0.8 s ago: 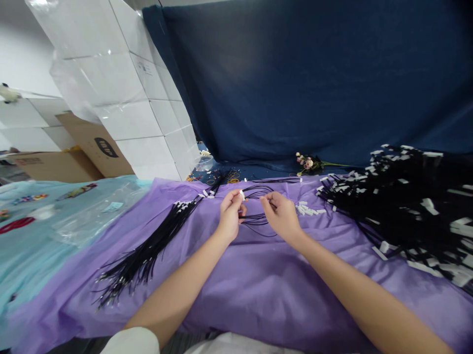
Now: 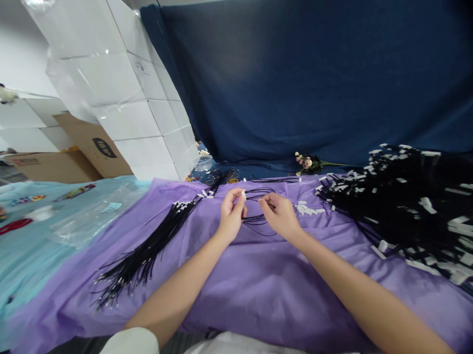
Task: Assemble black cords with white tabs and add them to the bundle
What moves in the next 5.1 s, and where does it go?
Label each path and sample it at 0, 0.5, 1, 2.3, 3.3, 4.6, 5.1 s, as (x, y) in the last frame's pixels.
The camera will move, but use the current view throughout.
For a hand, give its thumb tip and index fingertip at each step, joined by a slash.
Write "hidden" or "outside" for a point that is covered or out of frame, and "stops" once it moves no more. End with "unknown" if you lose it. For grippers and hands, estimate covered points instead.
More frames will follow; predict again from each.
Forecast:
set of black cords with white end tabs: (256, 218) (257, 224) (255, 227) (264, 209) (264, 200) (256, 184) (245, 185)
left hand: (246, 196)/(244, 193) (251, 200)/(250, 197) (252, 201)/(250, 199) (248, 201)/(241, 193) (236, 210)/(239, 206) (226, 190)/(222, 193) (210, 185)/(206, 188)
right hand: (261, 199)/(261, 206) (256, 206)/(259, 208) (257, 208)/(257, 208) (282, 180)/(284, 184) (293, 189)/(298, 197) (296, 179)/(295, 176) (284, 199)/(272, 201)

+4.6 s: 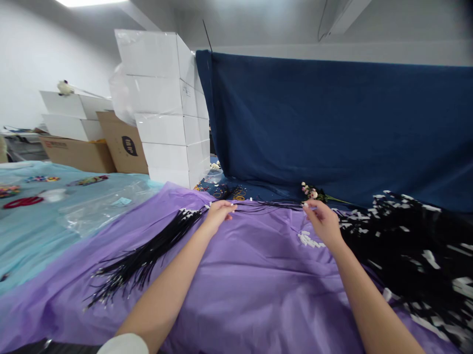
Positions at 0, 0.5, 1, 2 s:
set of black cords with white end tabs: (268, 206) (257, 205) (268, 205) (270, 215)
left hand: (239, 205)/(233, 208) (223, 198)/(218, 200) (229, 199)/(226, 199) (240, 211)/(235, 208)
right hand: (306, 208)/(305, 204) (294, 225)/(283, 224) (319, 212)/(317, 208) (305, 210)/(306, 209)

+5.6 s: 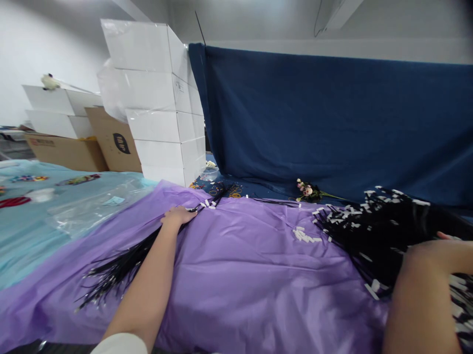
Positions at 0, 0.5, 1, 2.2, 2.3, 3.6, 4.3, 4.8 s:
set of black cords with metal tips: hidden hidden (347, 204) (207, 229) (207, 229) (213, 222) (252, 209) (245, 215)

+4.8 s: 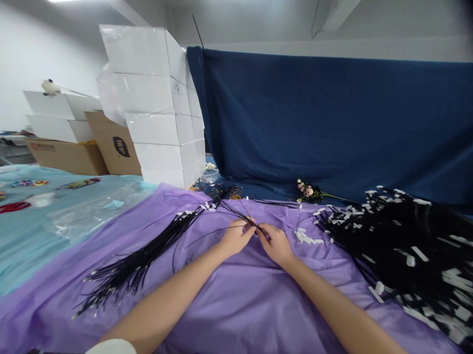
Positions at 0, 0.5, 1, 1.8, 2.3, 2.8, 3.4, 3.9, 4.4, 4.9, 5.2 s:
set of black cords with metal tips: (245, 217) (249, 217) (246, 214) (246, 216) (246, 217) (246, 217) (246, 217) (252, 217) (256, 219) (273, 241) (270, 249)
left hand: (254, 226)/(258, 226) (256, 232)/(257, 237) (255, 222)/(253, 223) (255, 223)/(253, 224) (255, 221)/(252, 221) (255, 222)/(252, 222) (254, 222)/(252, 221) (261, 235)/(255, 237) (257, 230)/(254, 233) (254, 227)/(253, 225) (253, 230)/(253, 222)
right hand: (259, 231)/(255, 229) (261, 234)/(257, 233) (260, 227)/(262, 228) (262, 223)/(264, 226) (271, 218)/(270, 224) (273, 217)/(271, 225) (267, 220)/(269, 222) (269, 221)/(268, 219) (266, 226)/(267, 222) (262, 233)/(254, 230) (259, 237)/(251, 232)

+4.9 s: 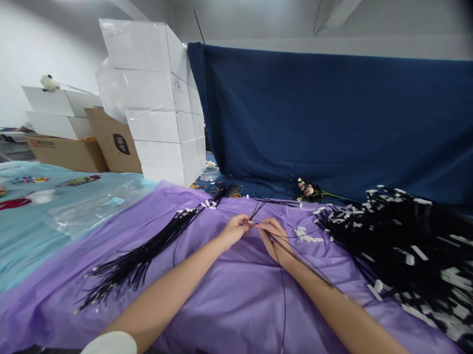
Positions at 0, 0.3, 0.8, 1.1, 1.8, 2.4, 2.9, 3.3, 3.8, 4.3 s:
set of black cords with metal tips: (273, 239) (271, 247) (252, 264) (239, 266) (246, 275) (246, 277) (246, 276) (248, 279) (249, 277) (251, 275)
left hand: (255, 225)/(253, 223) (253, 228)/(253, 221) (255, 225)/(255, 221) (256, 225)/(255, 221) (248, 227)/(257, 224) (245, 221)/(249, 215) (247, 222)/(252, 217) (250, 226)/(256, 222) (252, 228)/(256, 226) (252, 234)/(260, 232)
right hand: (262, 230)/(255, 227) (259, 235)/(251, 230) (256, 239)/(245, 236) (257, 239)/(248, 236) (259, 239)/(248, 231) (249, 263)/(240, 260) (293, 223)/(290, 225) (305, 226)/(301, 227) (295, 221)/(293, 219) (266, 230)/(261, 226)

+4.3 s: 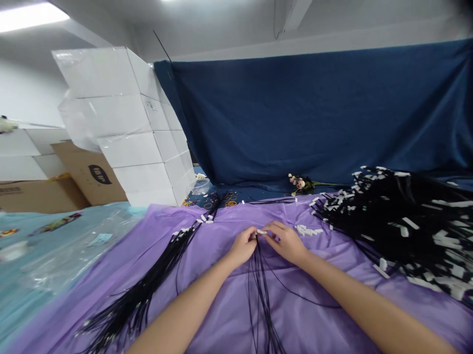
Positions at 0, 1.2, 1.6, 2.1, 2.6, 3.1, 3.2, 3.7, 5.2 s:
small white connector tab: (261, 232) (256, 231) (253, 230) (252, 228) (254, 229) (255, 231) (255, 232) (256, 233) (258, 235)
left hand: (255, 241)/(262, 237) (256, 226)/(258, 234) (253, 224)/(257, 231) (252, 223)/(255, 230) (254, 225)/(257, 232) (256, 225)/(258, 233) (256, 226)/(258, 233) (258, 227)/(259, 235) (263, 229)/(261, 238)
right hand: (267, 235)/(262, 232) (265, 248)/(257, 246) (262, 261)/(258, 262) (266, 246)/(263, 246) (295, 207)/(295, 209) (279, 218)/(278, 220) (272, 226)/(272, 230) (270, 230)/(269, 234) (269, 232)/(269, 238)

